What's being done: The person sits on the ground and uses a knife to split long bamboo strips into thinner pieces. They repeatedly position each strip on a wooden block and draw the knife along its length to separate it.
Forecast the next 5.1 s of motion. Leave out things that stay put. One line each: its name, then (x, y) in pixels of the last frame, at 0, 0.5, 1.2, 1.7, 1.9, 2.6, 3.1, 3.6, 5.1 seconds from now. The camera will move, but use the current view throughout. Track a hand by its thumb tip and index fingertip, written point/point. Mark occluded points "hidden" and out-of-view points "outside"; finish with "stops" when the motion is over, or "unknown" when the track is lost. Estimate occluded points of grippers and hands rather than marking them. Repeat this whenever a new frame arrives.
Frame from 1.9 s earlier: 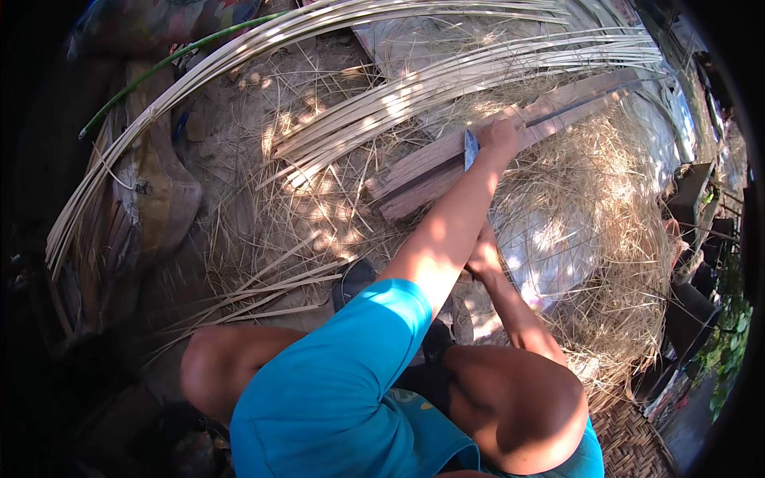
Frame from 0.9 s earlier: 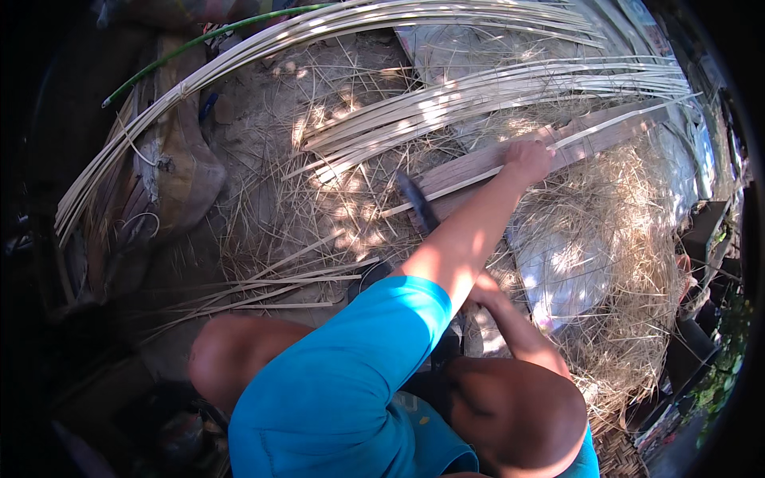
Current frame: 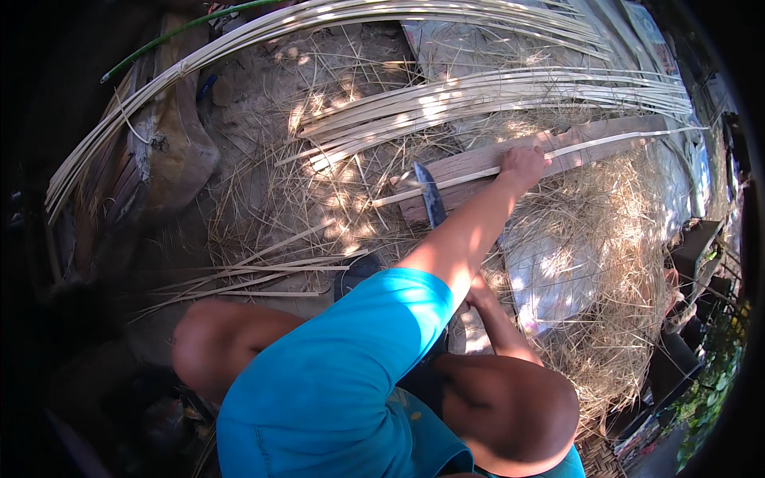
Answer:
large steel knife with dark handle: (435, 208) (348, 248) (484, 191) (480, 188) (570, 189) (575, 192) (515, 176) (394, 233) (522, 179)
long thin bamboo strip: (550, 155) (550, 152) (549, 151) (531, 159) (536, 165) (525, 177) (517, 163) (519, 157) (498, 171)
left hand: (553, 160)/(536, 155) (554, 159)/(537, 155) (401, 212)/(397, 226) (369, 224)/(361, 219) (373, 222)/(367, 223) (343, 234)/(332, 235) (332, 235)/(318, 247) (351, 227)/(340, 231) (309, 230)/(298, 244)
right hand: (459, 249)/(461, 234) (435, 252)/(437, 239) (511, 220)/(524, 206) (531, 214)/(536, 212) (558, 220)/(562, 219) (547, 211)/(551, 210) (507, 215)/(515, 204) (466, 231)/(474, 212) (502, 214)/(511, 205)

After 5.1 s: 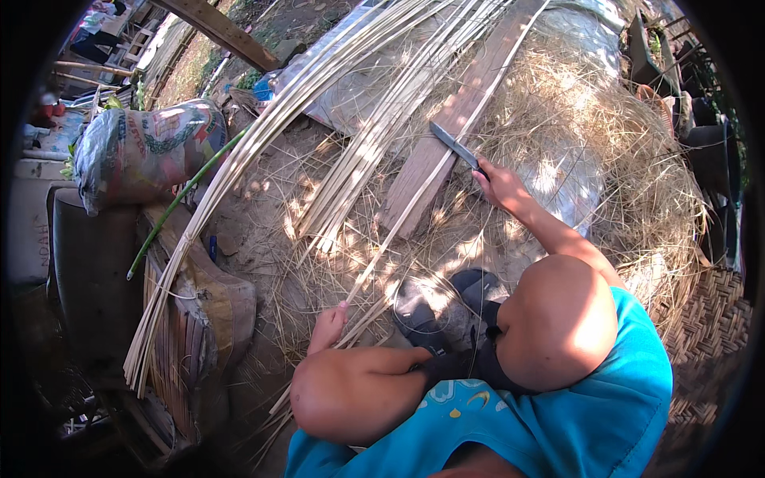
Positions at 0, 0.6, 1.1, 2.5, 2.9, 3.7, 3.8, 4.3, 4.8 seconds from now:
large steel knife with dark handle: (459, 149) (512, 118) (496, 121) (404, 238) (433, 183) (452, 157) (405, 247) (405, 240) (499, 110)
long thin bamboo strip: (445, 159) (452, 157) (445, 157) (375, 171) (423, 169) (424, 195) (424, 183) (416, 186) (416, 196)
left hand: (346, 299)/(346, 316) (349, 288)/(348, 298) (369, 276)/(364, 279) (355, 285)/(357, 300) (365, 281)/(366, 301) (369, 283)/(366, 290) (377, 268)/(371, 273) (379, 254)/(378, 261) (362, 292)/(362, 301)
right hand: (466, 185)/(470, 174) (515, 138)/(519, 133) (498, 156)/(502, 150) (445, 226)/(443, 210) (468, 189)/(469, 180) (476, 183)/(478, 174) (444, 240)/(438, 221) (452, 215)/(451, 200) (498, 145)/(503, 142)

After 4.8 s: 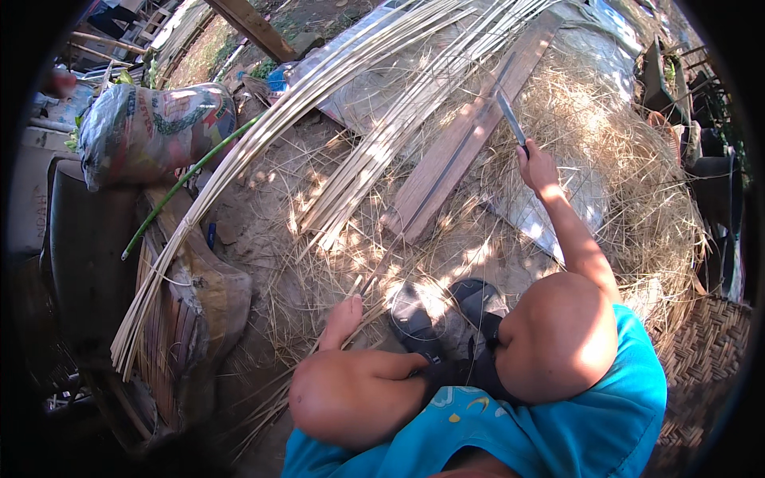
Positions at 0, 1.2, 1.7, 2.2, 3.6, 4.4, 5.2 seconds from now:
large steel knife with dark handle: (514, 123) (468, 159) (471, 141) (426, 225) (436, 188) (495, 142) (523, 189)
long thin bamboo strip: (424, 201) (412, 210) (399, 238) (409, 230) (385, 247) (380, 259) (400, 238)
left hand: (363, 291)/(362, 300) (374, 275)/(375, 287) (363, 288)/(364, 299) (383, 267)/(380, 272) (381, 262)/(377, 261) (376, 261)/(369, 278) (362, 285)/(361, 308)
right hand: (510, 158)/(515, 154) (478, 202)/(477, 188) (493, 166)/(496, 159) (457, 236)/(458, 219) (472, 197)/(475, 188) (498, 176)/(501, 170) (481, 173)/(470, 164)

